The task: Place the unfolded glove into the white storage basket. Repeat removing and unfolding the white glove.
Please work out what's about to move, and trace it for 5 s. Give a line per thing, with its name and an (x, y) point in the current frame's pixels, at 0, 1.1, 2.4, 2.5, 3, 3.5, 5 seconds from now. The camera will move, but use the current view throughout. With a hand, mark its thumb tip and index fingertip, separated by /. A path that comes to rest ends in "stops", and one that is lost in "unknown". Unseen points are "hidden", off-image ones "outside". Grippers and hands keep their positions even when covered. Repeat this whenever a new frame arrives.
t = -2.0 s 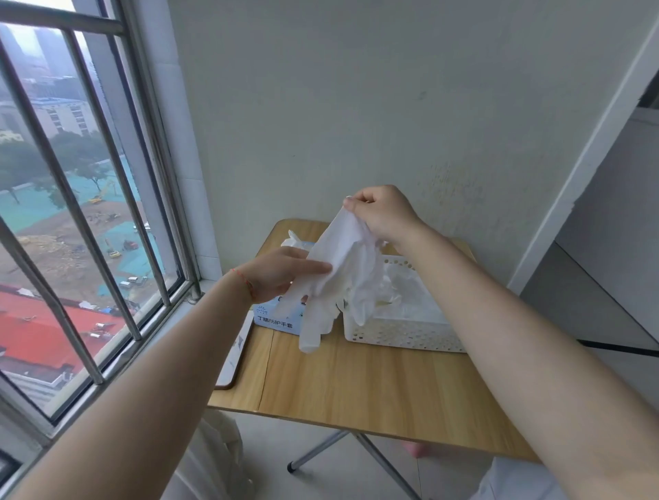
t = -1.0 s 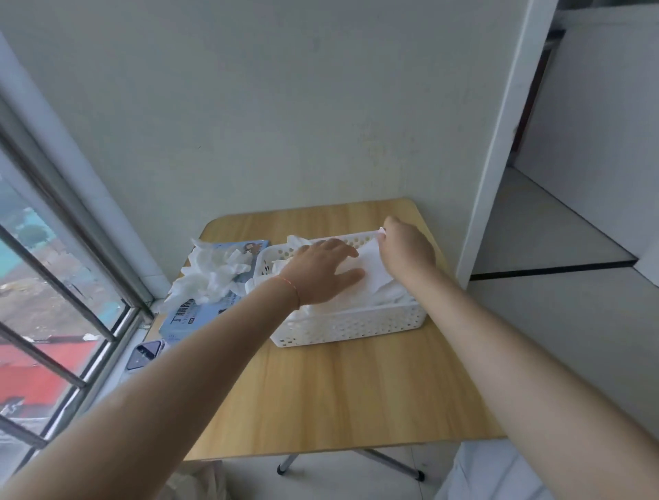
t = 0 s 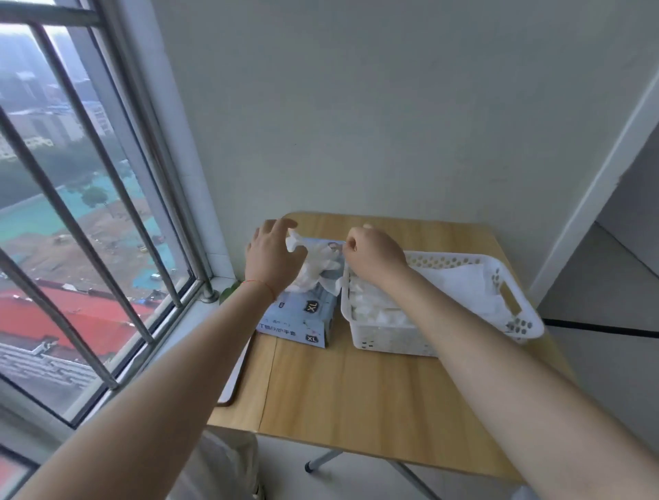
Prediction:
white disposable glove: (314, 262) (315, 266) (322, 237) (326, 239) (309, 219) (308, 237) (321, 278)
left hand: (299, 249)/(295, 228) (308, 277)/(308, 263) (319, 306)/(304, 276) (317, 307)/(306, 261) (303, 216)/(305, 221) (276, 226)/(276, 227) (312, 283)/(313, 282)
right hand: (352, 241)/(355, 251) (326, 261)/(335, 261) (353, 178)/(352, 180) (346, 185)/(343, 189) (343, 203)/(338, 197) (325, 228)/(326, 224) (330, 190)/(337, 197)

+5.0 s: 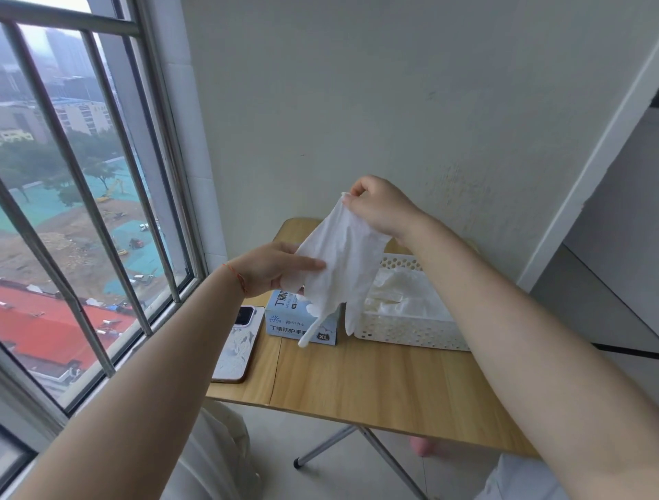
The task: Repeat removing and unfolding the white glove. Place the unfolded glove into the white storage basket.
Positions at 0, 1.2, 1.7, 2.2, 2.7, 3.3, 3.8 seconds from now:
white disposable glove: (340, 263) (446, 292) (437, 290) stops
white disposable glove: hidden (309, 269) (309, 269) (309, 275) (305, 273) (314, 249) (321, 242)
left hand: (326, 271)/(325, 272) (431, 304)/(418, 275) (432, 281)/(417, 257) (298, 268)/(295, 264) (295, 264)/(295, 264) (319, 282)/(295, 242) (317, 229)/(310, 244)
right hand: (345, 193)/(351, 199) (476, 284)/(469, 258) (471, 266)/(464, 261) (311, 267)/(331, 280) (304, 287)/(317, 288) (326, 215)/(329, 224) (345, 238)/(334, 234)

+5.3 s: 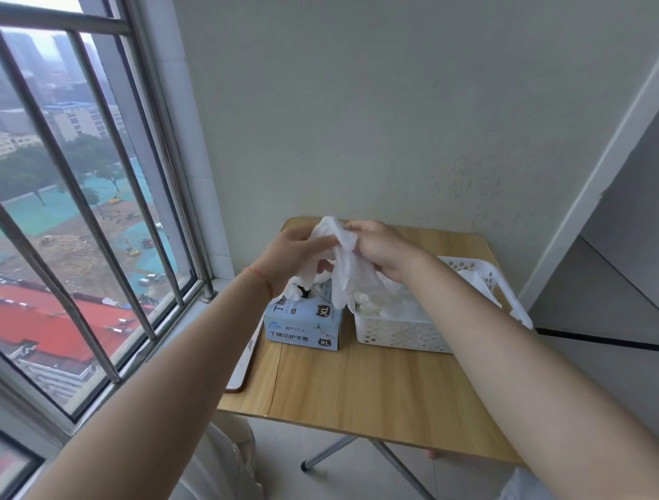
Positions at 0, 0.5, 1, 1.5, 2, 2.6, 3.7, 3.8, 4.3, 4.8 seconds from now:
white disposable glove: (345, 262) (318, 248) (336, 258) (362, 287) (338, 277) (345, 282) (448, 293) (447, 295) (419, 299) (419, 299)
left hand: (335, 240)/(336, 246) (295, 231)/(299, 234) (309, 239)/(310, 231) (336, 229)/(335, 229) (330, 263)/(336, 272) (319, 289)/(318, 299) (443, 310)/(432, 276) (435, 319)/(426, 277) (396, 247)/(393, 244) (297, 272)/(292, 276)
right hand: (332, 233)/(331, 243) (331, 285)/(327, 225) (359, 215)/(368, 230) (341, 212)/(344, 217) (363, 207)/(366, 213) (365, 209)/(373, 217) (486, 278)/(476, 249) (486, 280)/(476, 256) (435, 246)/(438, 248) (340, 261)/(331, 258)

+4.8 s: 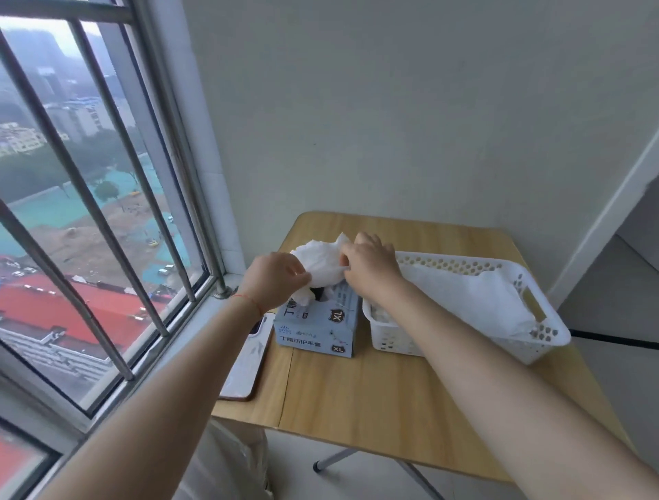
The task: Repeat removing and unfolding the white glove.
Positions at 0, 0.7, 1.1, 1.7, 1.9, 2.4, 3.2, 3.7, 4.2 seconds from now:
white disposable glove: (320, 262) (334, 237) (326, 282) (350, 318) (355, 317) (371, 303) (465, 274) (510, 301) (532, 306)
left hand: (309, 274)/(303, 278) (303, 221)/(306, 234) (301, 252)/(305, 252) (366, 268)/(349, 277) (362, 277)/(349, 282) (351, 302)/(346, 302) (402, 228)/(400, 231) (472, 305)/(456, 286) (461, 299)/(444, 282)
right hand: (354, 261)/(345, 258) (367, 204)/(375, 214) (356, 295)/(356, 269) (356, 251)/(367, 276) (363, 257)/(369, 266) (404, 224)/(412, 230) (489, 256)/(504, 258) (507, 273)/(502, 272) (519, 282)/(507, 258)

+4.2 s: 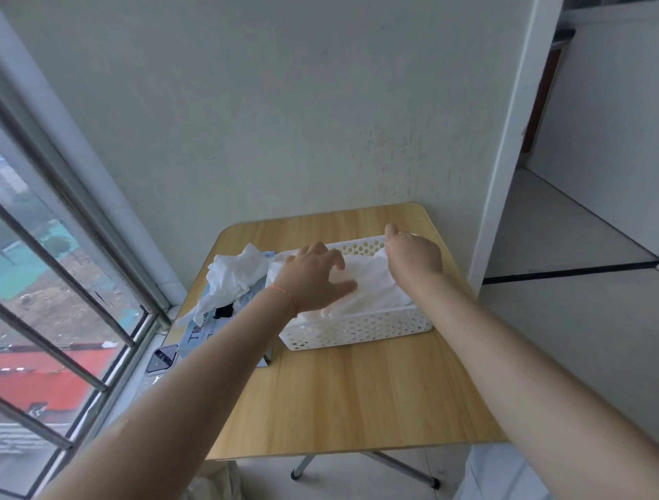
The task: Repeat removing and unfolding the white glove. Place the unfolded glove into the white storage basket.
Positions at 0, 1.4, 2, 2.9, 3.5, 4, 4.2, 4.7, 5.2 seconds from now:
white disposable glove: (362, 281) (301, 301) (301, 301) (301, 301) (301, 301) (301, 301) (301, 301) hidden hidden
white disposable glove: (232, 276) (226, 279) (234, 255) (204, 277) (241, 280) (271, 279) (280, 274) (353, 270) (368, 279)
left hand: (355, 282)/(343, 269) (210, 283)/(209, 286) (222, 275)/(214, 281) (186, 247)/(165, 263) (215, 295)/(228, 292) (248, 285)/(260, 294) (242, 264)/(258, 277) (328, 244)/(324, 243) (363, 295)/(350, 262)
right hand: (410, 252)/(398, 231) (241, 276)/(248, 272) (248, 216)/(248, 226) (193, 292)/(204, 241) (233, 223)/(243, 227) (250, 209)/(270, 224) (298, 206)/(302, 216) (399, 233)/(397, 245) (406, 253)/(397, 228)

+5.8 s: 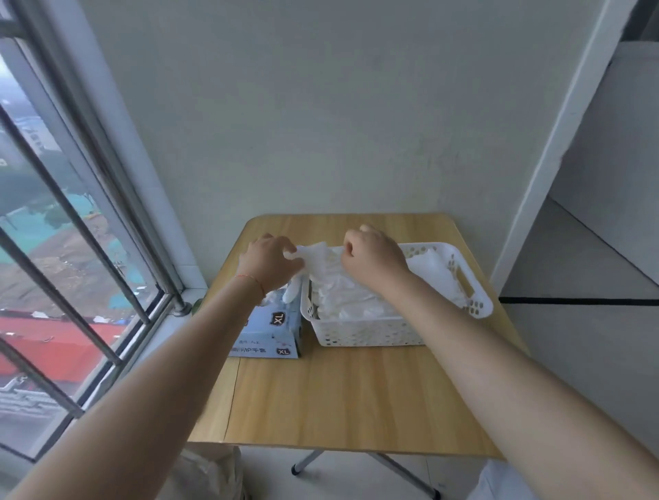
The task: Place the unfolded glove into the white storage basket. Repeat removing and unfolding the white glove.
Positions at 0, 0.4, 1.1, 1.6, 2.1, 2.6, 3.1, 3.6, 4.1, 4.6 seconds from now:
white disposable glove: (314, 264) (253, 235) (274, 276) (267, 305) (271, 282) (300, 266) (381, 276) (391, 276) (401, 284) (399, 293)
left hand: (299, 258)/(294, 251) (242, 220)/(250, 227) (264, 246)/(262, 239) (264, 244)/(275, 268) (261, 265)/(263, 269) (287, 253)/(284, 264) (366, 241)/(367, 228) (377, 277)/(370, 278) (408, 310)/(390, 267) (384, 305)/(372, 263)
right hand: (352, 245)/(354, 252) (298, 235)/(292, 211) (271, 224)/(291, 247) (276, 248)/(277, 239) (293, 224)/(295, 225) (354, 201)/(365, 209) (428, 249)/(431, 255) (432, 245)/(433, 247) (455, 264)/(443, 244) (388, 279)/(401, 256)

